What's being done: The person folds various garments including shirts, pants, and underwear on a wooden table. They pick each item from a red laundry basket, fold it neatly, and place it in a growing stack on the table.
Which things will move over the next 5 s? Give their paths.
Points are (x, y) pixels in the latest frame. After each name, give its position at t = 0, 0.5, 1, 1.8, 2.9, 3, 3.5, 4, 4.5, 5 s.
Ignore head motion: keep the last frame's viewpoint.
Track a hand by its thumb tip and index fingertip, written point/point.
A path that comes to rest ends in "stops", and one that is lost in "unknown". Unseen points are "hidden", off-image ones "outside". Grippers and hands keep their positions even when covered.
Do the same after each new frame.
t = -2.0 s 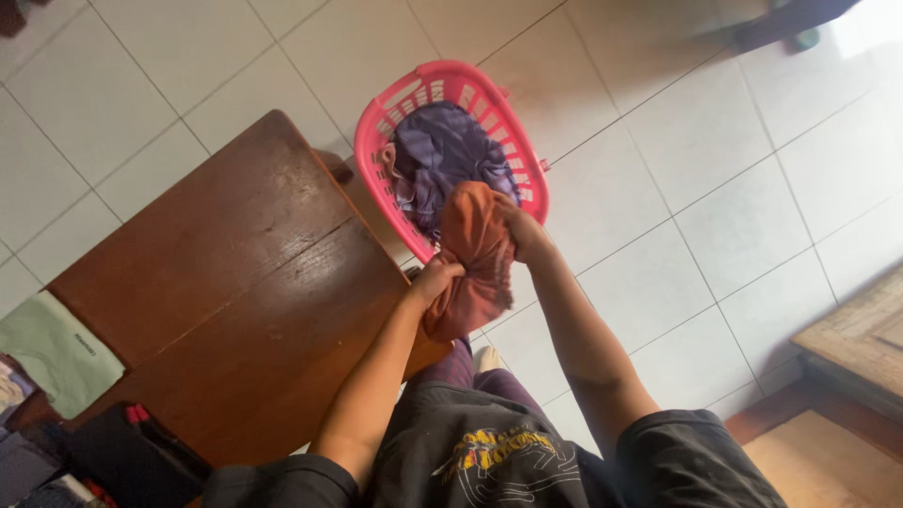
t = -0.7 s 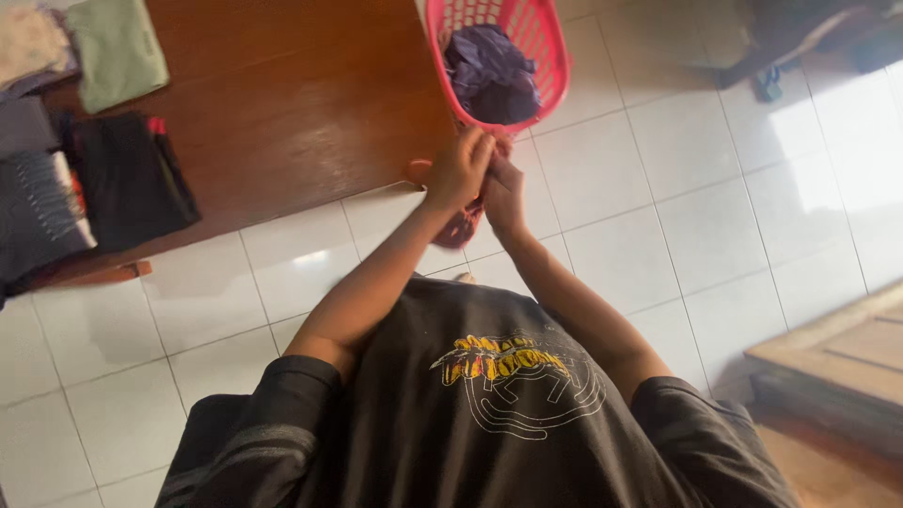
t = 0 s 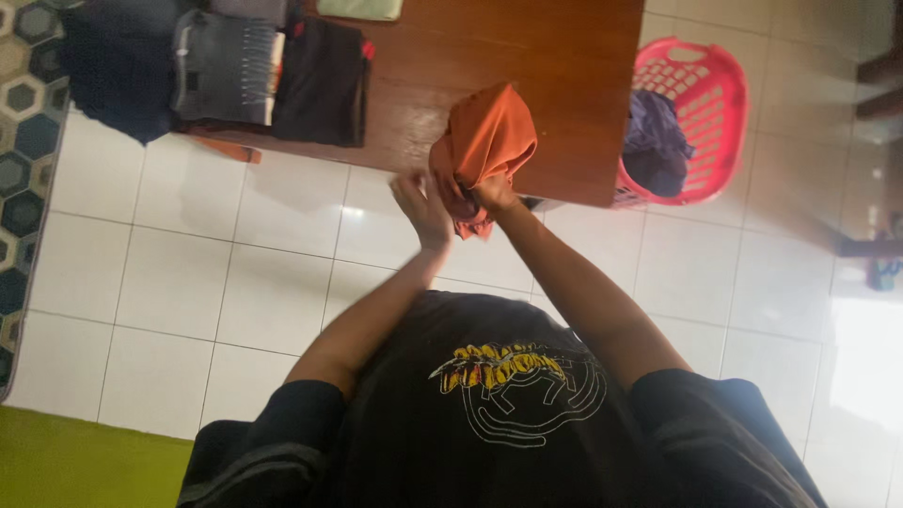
orange shorts: (483, 148) (378, 157) (375, 173) (339, 171) (390, 88) (378, 67) (384, 103) (392, 131) (392, 162) (276, 148)
left hand: (433, 178)/(426, 172) (325, 154)/(345, 147) (368, 165)/(386, 162) (320, 157)/(339, 156) (319, 95)/(308, 82) (309, 78)/(293, 60) (354, 198)/(345, 176) (368, 151)/(329, 132) (364, 187)/(362, 185) (307, 222)/(293, 219)
right hand: (456, 167)/(460, 142) (421, 155)/(421, 154) (387, 179)/(376, 181) (397, 145)/(386, 100) (457, 21)/(452, 11) (461, 7)/outside (486, 137)/(484, 138) (463, 121)/(473, 113) (434, 131)/(437, 136) (315, 104)/(312, 96)

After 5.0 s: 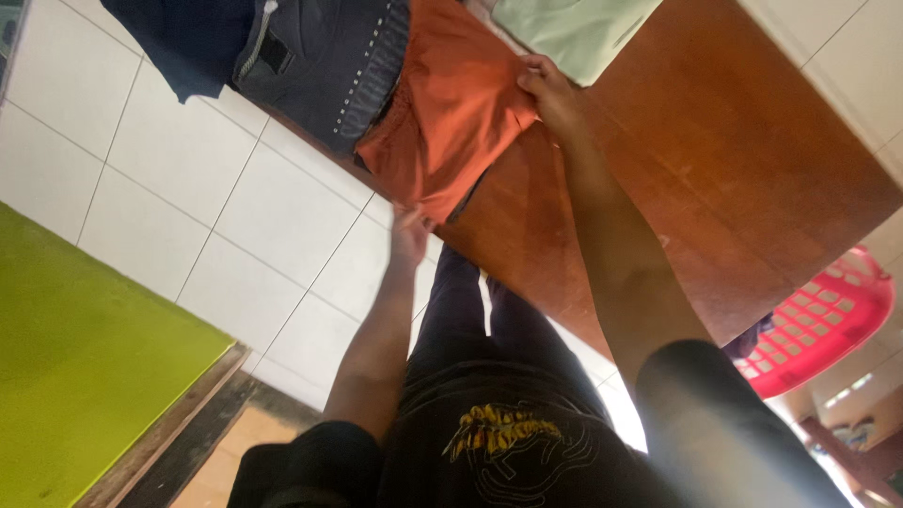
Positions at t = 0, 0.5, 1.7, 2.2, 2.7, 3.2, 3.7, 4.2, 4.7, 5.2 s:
orange shorts: (449, 113) (452, 113) (505, 141) stops
blue ribbed pants: (748, 336) (748, 336) (748, 336) (748, 336) (823, 374) (867, 448) (854, 503) outside (883, 478) outside
left hand: (424, 206)/(407, 182) (447, 167)/(415, 130) (732, 401)/(753, 380) (705, 365)/(716, 353) (736, 372)/(763, 346) (821, 456)/(843, 436) outside outside outside outside
right hand: (528, 79)/(525, 55) (441, 107)/(457, 61) (750, 423)/(780, 422) (708, 362)/(712, 354) (776, 398)/(789, 398) (832, 487)/(873, 491) (849, 453)/(864, 437) (868, 465)/(882, 448) outside (875, 478)/(881, 456)

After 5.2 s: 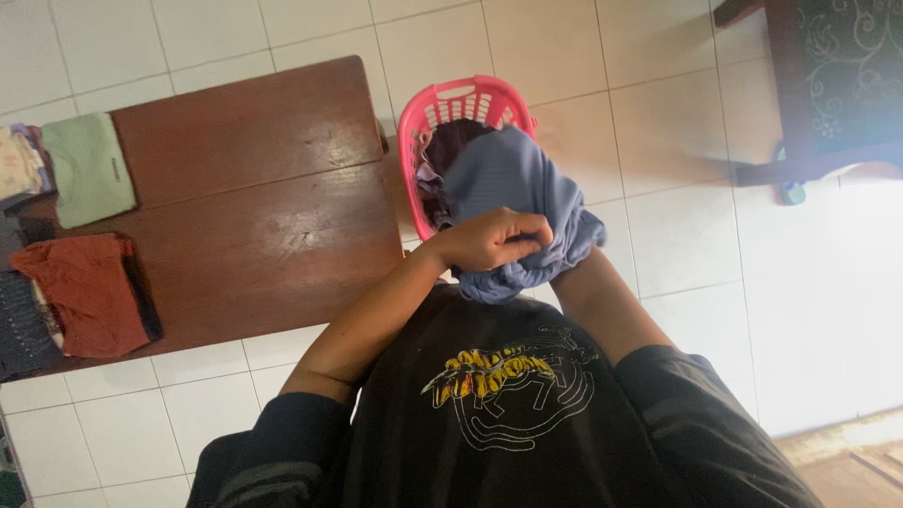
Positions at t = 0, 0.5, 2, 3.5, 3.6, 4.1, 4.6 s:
blue ribbed pants: (519, 205) (473, 184) (469, 175) (511, 160) (517, 165) (522, 183) (524, 178)
left hand: (537, 245)/(541, 240) (415, 91)/(413, 86) (442, 114)/(431, 125) (501, 152)/(505, 137) (528, 170)/(528, 160) (529, 228)/(548, 198) (490, 242)/(505, 237)
right hand: (477, 163)/(464, 147) (469, 167)/(458, 153) (516, 153)/(509, 136) (485, 141)/(479, 130) (486, 145)/(480, 135) (489, 129)/(483, 120) (490, 113)/(485, 104)

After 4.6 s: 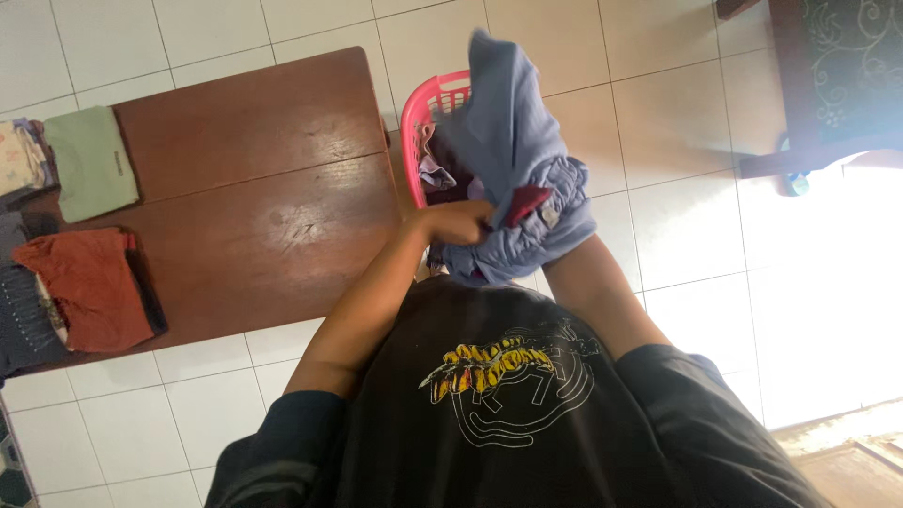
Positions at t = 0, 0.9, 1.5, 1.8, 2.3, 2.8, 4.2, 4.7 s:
blue ribbed pants: (515, 169) (450, 147) (484, 124) (489, 99) (502, 123) (486, 108) (499, 64) (514, 91)
left hand: (481, 235)/(497, 229) (370, 135)/(375, 129) (440, 147)/(412, 132) (417, 96)/(388, 105) (445, 150)/(445, 145) (383, 109)/(372, 77) (437, 146)/(406, 100) (401, 148)/(403, 136)
right hand: (478, 102)/(473, 94) (514, 152)/(510, 106) (584, 88)/(559, 52) (615, 43)/(603, 6) (579, 78)/(565, 26) (617, 51)/outside (555, 45)/(548, 0) outside

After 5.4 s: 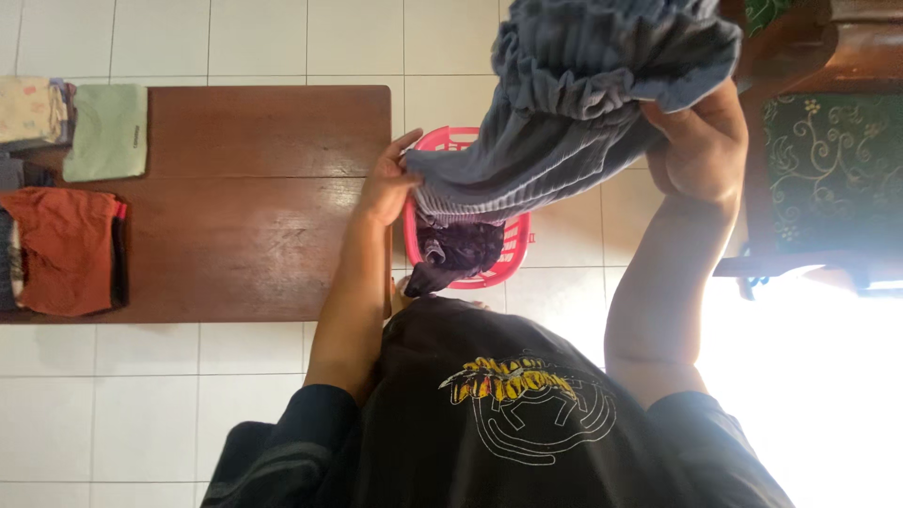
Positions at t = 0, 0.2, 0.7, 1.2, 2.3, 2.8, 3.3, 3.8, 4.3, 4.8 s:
blue ribbed pants: (564, 120) (595, 115) (542, 82) (431, 158) (378, 168) (381, 175) (397, 218) (419, 234) (284, 265) (204, 313)
left hand: (426, 185)/(429, 141) (405, 201)/(419, 178) (395, 40)/(397, 33) (335, 157)/(325, 148) (348, 258)/(334, 246) (358, 260)/(355, 238) (340, 222)/(327, 225) (388, 257)/(359, 260) (270, 329)/(257, 322) (226, 362)/(215, 378)
right hand: (665, 94)/(670, 54) (696, 82)/(711, 31) (725, 57)/(737, 9) (569, 222)/(529, 207) (437, 228)/(441, 201) (454, 218)/(448, 208) (442, 185)/(446, 174) (462, 223)/(479, 223) (325, 233)/(328, 229) (197, 268)/(189, 241)

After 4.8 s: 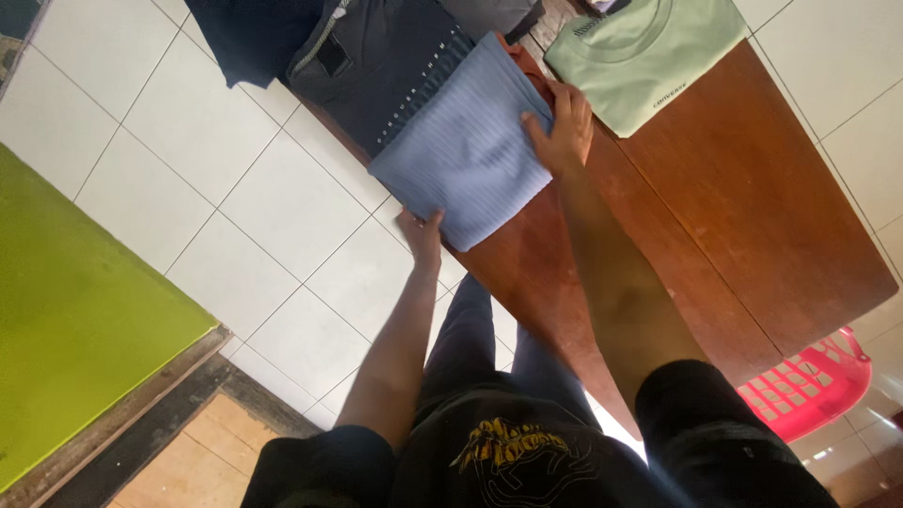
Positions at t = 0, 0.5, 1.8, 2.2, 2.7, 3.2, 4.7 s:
blue ribbed pants: (466, 144) (481, 153) (545, 177) stops
dark brown garment: (707, 327) (707, 327) (707, 327) (707, 327) (668, 325) (696, 362) (816, 370)
left hand: (438, 208)/(409, 197) (451, 189)/(431, 169) (706, 458)/(741, 433) (691, 442)/(704, 425) (678, 361)/(690, 351) (678, 343)/(662, 334) (830, 437)/(862, 424)
right hand: (525, 118)/(550, 83) (503, 133)/(524, 93) (711, 465)/(751, 464) (692, 436)/(706, 430) (649, 331)/(654, 329) (675, 379)/(662, 386) outside

